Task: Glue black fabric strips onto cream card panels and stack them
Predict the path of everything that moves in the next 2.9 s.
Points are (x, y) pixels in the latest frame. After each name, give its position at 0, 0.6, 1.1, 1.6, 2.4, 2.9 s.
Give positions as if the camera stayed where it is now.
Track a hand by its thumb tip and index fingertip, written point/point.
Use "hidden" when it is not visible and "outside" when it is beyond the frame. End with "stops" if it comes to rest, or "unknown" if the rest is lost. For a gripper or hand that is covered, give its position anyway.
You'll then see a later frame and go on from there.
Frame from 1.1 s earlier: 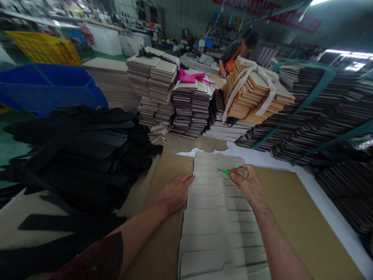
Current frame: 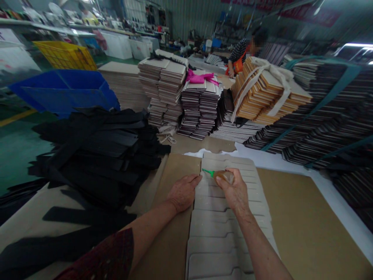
glue bottle with green nozzle: (222, 177) (222, 170) (223, 171) (237, 173) (257, 176) (271, 178)
left hand: (193, 188)/(201, 178) (195, 174)/(203, 166) stops
right hand: (220, 177)/(225, 171) (218, 169)/(225, 164) (221, 171)/(226, 166) (235, 172)/(240, 168) unknown

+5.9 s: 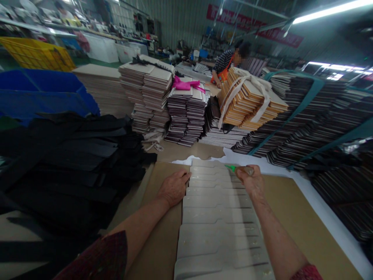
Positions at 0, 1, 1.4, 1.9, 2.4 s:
glue bottle with green nozzle: (245, 171) (223, 167) (212, 166) (224, 167) (229, 169)
right hand: (239, 170)/(245, 167) (219, 167)/(225, 163) (208, 167)/(214, 161) (220, 167)/(226, 162) (223, 168)/(230, 164)

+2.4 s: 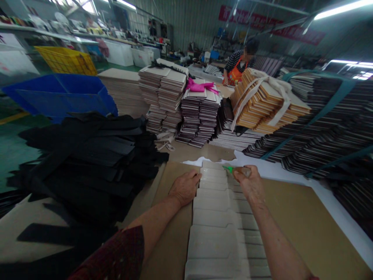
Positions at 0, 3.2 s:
left hand: (196, 184)/(202, 177) outside
right hand: (236, 171)/(242, 167) outside

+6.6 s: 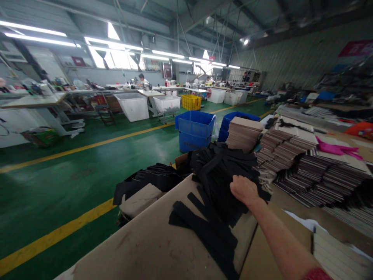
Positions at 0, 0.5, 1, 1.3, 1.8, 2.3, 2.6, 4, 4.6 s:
bunch of black fabric strips: (223, 170) (231, 177) outside hidden hidden hidden hidden hidden hidden
right hand: (234, 183)/(235, 183) (244, 195)/(243, 193) outside unknown

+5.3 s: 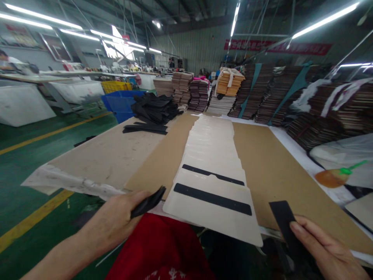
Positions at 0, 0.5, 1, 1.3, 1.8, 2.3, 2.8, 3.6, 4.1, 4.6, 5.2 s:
bunch of black fabric strips: (143, 205) (142, 178) (157, 186) (157, 187) (158, 188) (158, 188) (156, 186) (150, 173) (151, 172) (152, 172) (158, 174)
black fabric strip: (262, 208) (266, 194) (208, 179) (205, 180) (203, 179) (203, 180) (206, 176) (211, 179) (210, 186) (209, 177) (209, 179)
left hand: (143, 208)/(154, 203) (156, 187)/(168, 185) (176, 193)/(181, 185) (175, 194)/(181, 184) (173, 197)/(179, 185) (173, 198)/(178, 186) (173, 196)/(179, 186) (167, 187)/(181, 184) unknown

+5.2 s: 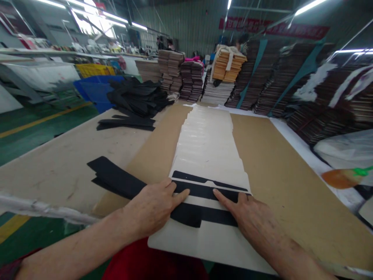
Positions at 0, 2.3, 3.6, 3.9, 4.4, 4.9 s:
bunch of black fabric strips: (139, 191) (124, 199) (146, 272) (168, 253) (170, 266) (110, 232)
black fabric strip: (207, 192) hidden (325, 247) (325, 247) (325, 247) hidden
cream card panel: (207, 220) hidden (331, 276) (331, 276) (331, 276) hidden
black fabric strip: hidden hidden hidden (190, 228) (215, 266) (231, 210)
left hand: (168, 203)/(188, 191) (152, 206)/(167, 197) (179, 278)/outside (198, 259)/outside outside (141, 233)/(154, 231)

